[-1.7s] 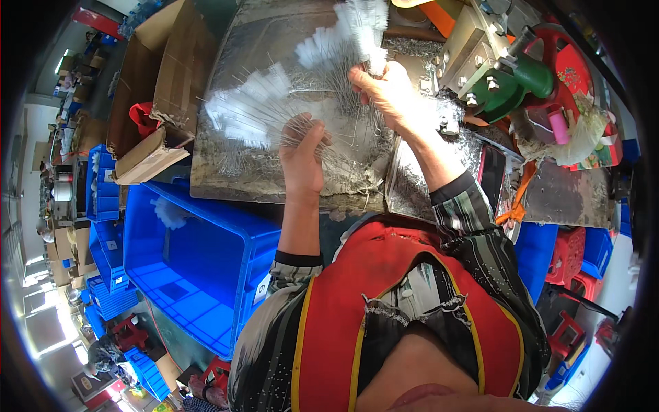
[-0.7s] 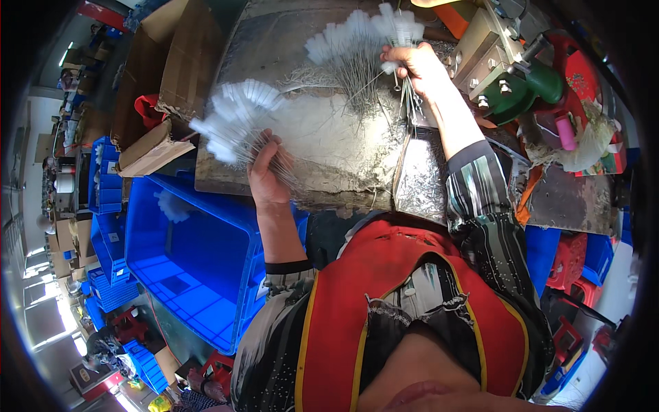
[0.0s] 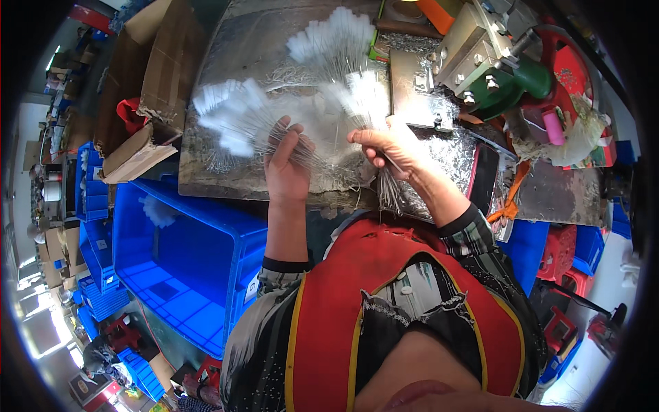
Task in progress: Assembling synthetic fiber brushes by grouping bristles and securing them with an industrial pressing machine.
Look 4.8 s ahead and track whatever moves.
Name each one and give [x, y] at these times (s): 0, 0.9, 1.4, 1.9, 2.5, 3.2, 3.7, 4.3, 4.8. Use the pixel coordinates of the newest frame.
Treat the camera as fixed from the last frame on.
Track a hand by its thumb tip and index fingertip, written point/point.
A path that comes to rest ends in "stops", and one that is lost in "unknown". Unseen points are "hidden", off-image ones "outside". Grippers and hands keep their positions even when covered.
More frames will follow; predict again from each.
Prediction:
large bunch of white wire-stem brushes: [257, 126] [291, 121] [278, 123] [229, 127] [256, 130] [287, 122] [217, 126] [234, 99] [185, 107]
small bunch of white wire-stem brushes: [369, 115] [395, 127] [403, 129] [416, 133] [423, 135] [432, 141] [456, 155] [325, 103] [335, 67]
left hand: [293, 135]/[287, 119] [330, 136]/[323, 119] [324, 128]/[314, 115] [264, 119]/[250, 114] [286, 120]/[272, 115] [322, 106]/[318, 97] [267, 96]/[255, 88] [310, 115]/[304, 94] [277, 99]/[267, 84]
right hand: [357, 134]/[355, 135] [382, 151]/[382, 147] [396, 151]/[393, 151] [424, 176]/[426, 174] [422, 175]/[424, 175] [429, 181]/[431, 183] [455, 193]/[455, 190] [340, 141]/[334, 133] [340, 106]/[335, 96]

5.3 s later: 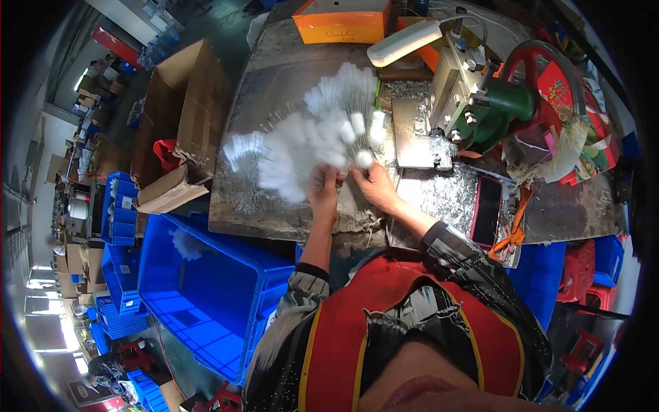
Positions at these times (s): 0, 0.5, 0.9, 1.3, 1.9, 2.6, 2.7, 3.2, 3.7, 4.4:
large bunch of white wire-stem brushes: [297, 160] [306, 169] [298, 150] [317, 161] [319, 170] [296, 173] [306, 168] [338, 144] [336, 182] [315, 207]
small bunch of white wire-stem brushes: [358, 139] [327, 125] hidden hidden hidden hidden hidden hidden hidden hidden
left hand: [333, 168]/[329, 160] [336, 160]/[350, 157] [330, 168]/[335, 165] [343, 164]/[337, 159] [343, 176]/[336, 176] [351, 206]/[344, 202] [381, 207]/[375, 202] [385, 237]/[382, 230] [334, 248]/[329, 242] [320, 252]/[316, 238]
right hand: [354, 168]/[354, 160] [347, 163]/[344, 155] [344, 203]/[336, 189] [336, 144]/[343, 131] [332, 180]/[354, 168] [321, 202]/[330, 184] [314, 200]/[320, 182] [331, 217]/[334, 212] [310, 251]/[314, 237] [308, 228]/[306, 211]

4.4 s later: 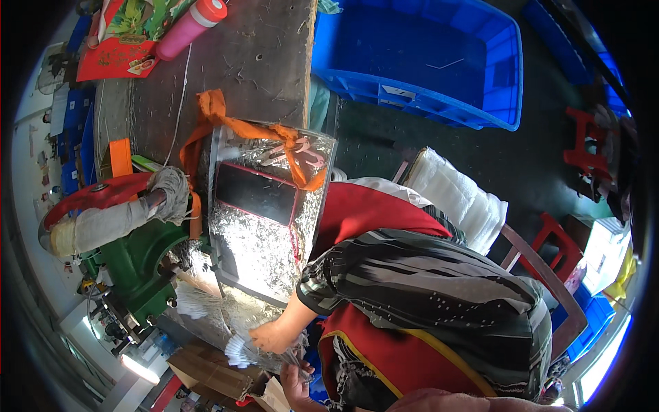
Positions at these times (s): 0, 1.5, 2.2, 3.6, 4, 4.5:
large bunch of white wire-stem brushes: [266, 356] [228, 332] [249, 372] [224, 303] [219, 296] [219, 292]
cloth-wrapped press lever with red wheel: [106, 224] [106, 224] [106, 224] [67, 207] [67, 216] [65, 208]
left hand: [300, 358]/[295, 347] [247, 370]/[234, 371] [231, 348]/[225, 342] [210, 308]/[204, 302] [204, 297]/[200, 292] [203, 294]/[198, 287]
right hand: [289, 347]/[276, 347] [240, 410]/[230, 397] [226, 387]/[220, 377] [129, 197]/[132, 190] [118, 205]/[125, 201] [118, 201]/[126, 198]

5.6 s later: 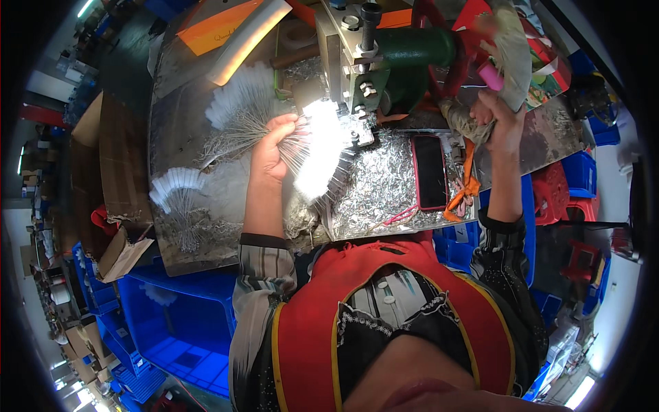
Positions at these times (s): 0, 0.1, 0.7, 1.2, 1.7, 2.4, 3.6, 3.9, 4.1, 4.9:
cloth-wrapped press lever with red wheel: [515, 60] [517, 76] [513, 99] [513, 99] [513, 99] [513, 64] [516, 53] [514, 83] [514, 65] [514, 65]
left hand: [293, 127]/[293, 119] [294, 125]/[294, 117] [290, 129]/[293, 115] [288, 126]/[292, 113] [289, 128]/[292, 114] [295, 128]/[297, 116] [295, 120]/[293, 111] [296, 118]/[293, 108] [293, 120]/[292, 108] [291, 113]/[288, 104]
right hand: [482, 95]/[483, 102] [473, 102]/[474, 108] [527, 298]/[553, 268] [535, 376]/[532, 369] [475, 148]/[501, 134] [481, 94]/[483, 103] [491, 88]/[491, 97] [473, 102]/[473, 107] [481, 96]/[483, 109] [481, 97]/[484, 113]

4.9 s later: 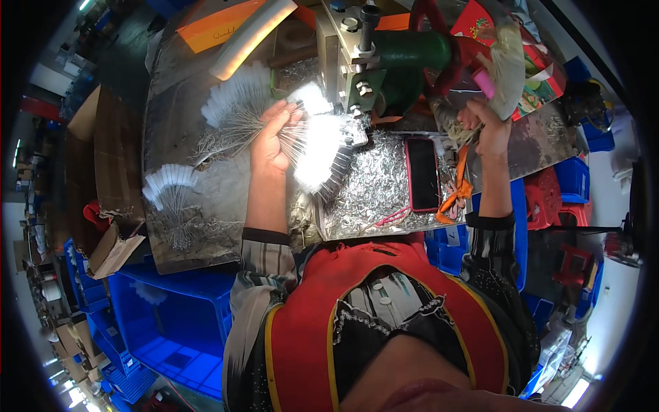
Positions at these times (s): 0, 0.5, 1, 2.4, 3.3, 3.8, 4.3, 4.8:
large bunch of white wire-stem brushes: [305, 141] [305, 143] [309, 157] [306, 143] [307, 143] [305, 144] [309, 155] [304, 147]
cloth-wrapped press lever with red wheel: [508, 70] [510, 76] [509, 67] [509, 81] [508, 66] [509, 62] [505, 85] [508, 68]
left hand: [286, 114]/[283, 105] [285, 111]/[282, 103] [294, 130]/[297, 125] [282, 121]/[280, 116] [286, 119]/[282, 111] [284, 117]/[279, 110] [300, 134]/[302, 123] [291, 129]/[289, 120]
right hand: [475, 101]/[477, 117] [469, 105]/[467, 112] [479, 97]/[478, 106] [465, 107]/[466, 107] [478, 98]/[476, 103] [479, 98]/[479, 105] [463, 107]/[463, 112] [477, 99]/[479, 114]

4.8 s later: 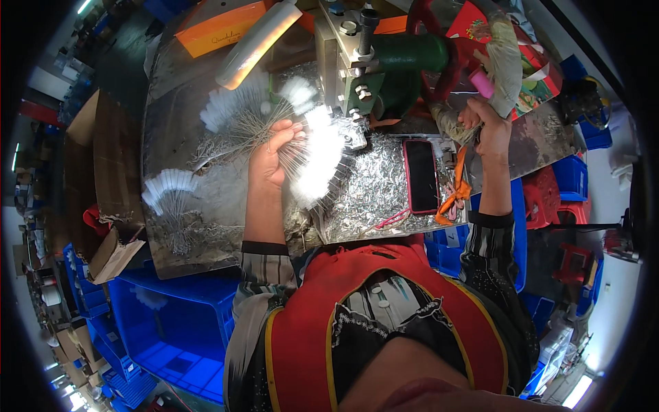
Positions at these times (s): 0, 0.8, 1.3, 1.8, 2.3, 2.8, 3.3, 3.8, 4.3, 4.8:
large bunch of white wire-stem brushes: [303, 150] [303, 151] [305, 148] [311, 158] [304, 149] [302, 148] [304, 145] [304, 142] stops
cloth-wrapped press lever with red wheel: [505, 68] [504, 82] [508, 73] [504, 88] [505, 63] [507, 63] [506, 74] [504, 89] [507, 65] [506, 61]
left hand: [290, 132]/[288, 123] [291, 128]/[287, 118] [289, 125]/[286, 117] [303, 144]/[306, 133] [289, 130]/[285, 122] [290, 126]/[284, 120] [287, 126]/[283, 122] [288, 121]/[284, 118] [285, 118]/[282, 116] [281, 118]/[278, 117]
right hand: [474, 99]/[477, 114] [462, 107]/[463, 110] [467, 103]/[467, 108] [459, 109]/[458, 120] [477, 98]/[475, 105] [476, 98]/[474, 103] [470, 103]/[470, 113] [463, 108]/[462, 113] [474, 98]/[472, 106] [479, 96]/[478, 106]

